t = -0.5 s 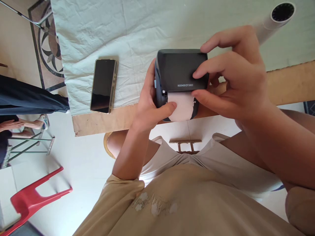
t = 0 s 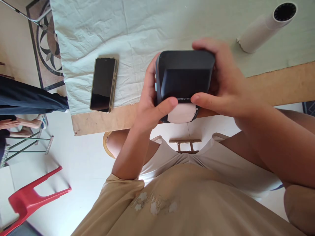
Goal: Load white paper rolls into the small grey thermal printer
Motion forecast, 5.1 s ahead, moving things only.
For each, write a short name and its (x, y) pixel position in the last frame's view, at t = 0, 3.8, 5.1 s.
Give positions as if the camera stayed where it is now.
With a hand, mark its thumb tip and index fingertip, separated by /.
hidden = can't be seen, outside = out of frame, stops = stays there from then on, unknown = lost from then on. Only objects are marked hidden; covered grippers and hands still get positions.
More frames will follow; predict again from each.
small grey thermal printer: (183, 85) (184, 87) (180, 76)
left hand: (176, 99)/(167, 54) (152, 74)/(170, 61) (163, 60)/(168, 52)

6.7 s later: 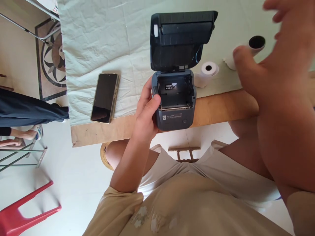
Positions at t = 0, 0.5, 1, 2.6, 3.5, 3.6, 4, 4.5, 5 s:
small grey thermal printer: (175, 90) (176, 91) (175, 93) (178, 92) (178, 99) (179, 100) (179, 101) (178, 101) (181, 100)
white paper roll with wide black core: (247, 51) (230, 62) (196, 84) (178, 107) hidden hidden hidden hidden hidden
left hand: (155, 86)/(162, 79) (157, 84)/(163, 79) (153, 89)/(162, 83) (171, 112)/(163, 78) (178, 123)/(164, 78) (175, 120)/(164, 76) (167, 107)/(165, 80) (167, 104)/(167, 83) (165, 99)/(165, 78)

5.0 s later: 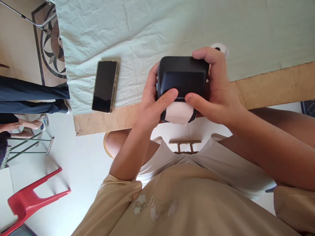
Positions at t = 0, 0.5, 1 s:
left hand: (165, 86)/(166, 64) (176, 88)/(173, 68) (183, 89)/(174, 70)
right hand: (183, 99)/(186, 59) (185, 98)/(182, 60) (183, 99)/(180, 62)

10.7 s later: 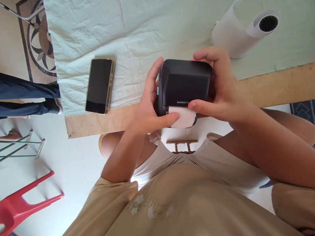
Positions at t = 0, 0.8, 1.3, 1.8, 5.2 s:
small grey thermal printer: (184, 92) (182, 92) (180, 89) (177, 87) (179, 77)
left hand: (184, 111)/(164, 61) (176, 99)/(164, 62) (145, 87)/(165, 70) (153, 89)/(178, 90) (140, 69)/(168, 78)
right hand: (185, 107)/(185, 68) (181, 105)/(180, 63) (183, 104)/(177, 62) (179, 111)/(177, 58) unknown

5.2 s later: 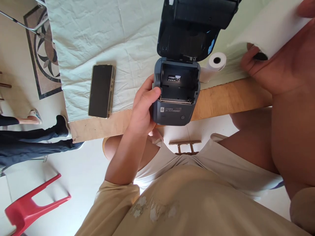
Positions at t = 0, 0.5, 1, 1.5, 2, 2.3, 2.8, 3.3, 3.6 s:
white paper roll with wide black core: hidden (263, 34) (267, 36) (272, 47) (266, 45) (258, 46) (244, 49) (244, 47) (242, 52)
left hand: (139, 74)/(168, 81) (141, 76)/(169, 78) (138, 76)/(169, 77) (136, 74)/(169, 77) (134, 74)/(169, 78) (135, 73)/(168, 81) (138, 74)/(169, 79) (153, 81)/(166, 81) (151, 81)/(165, 81)

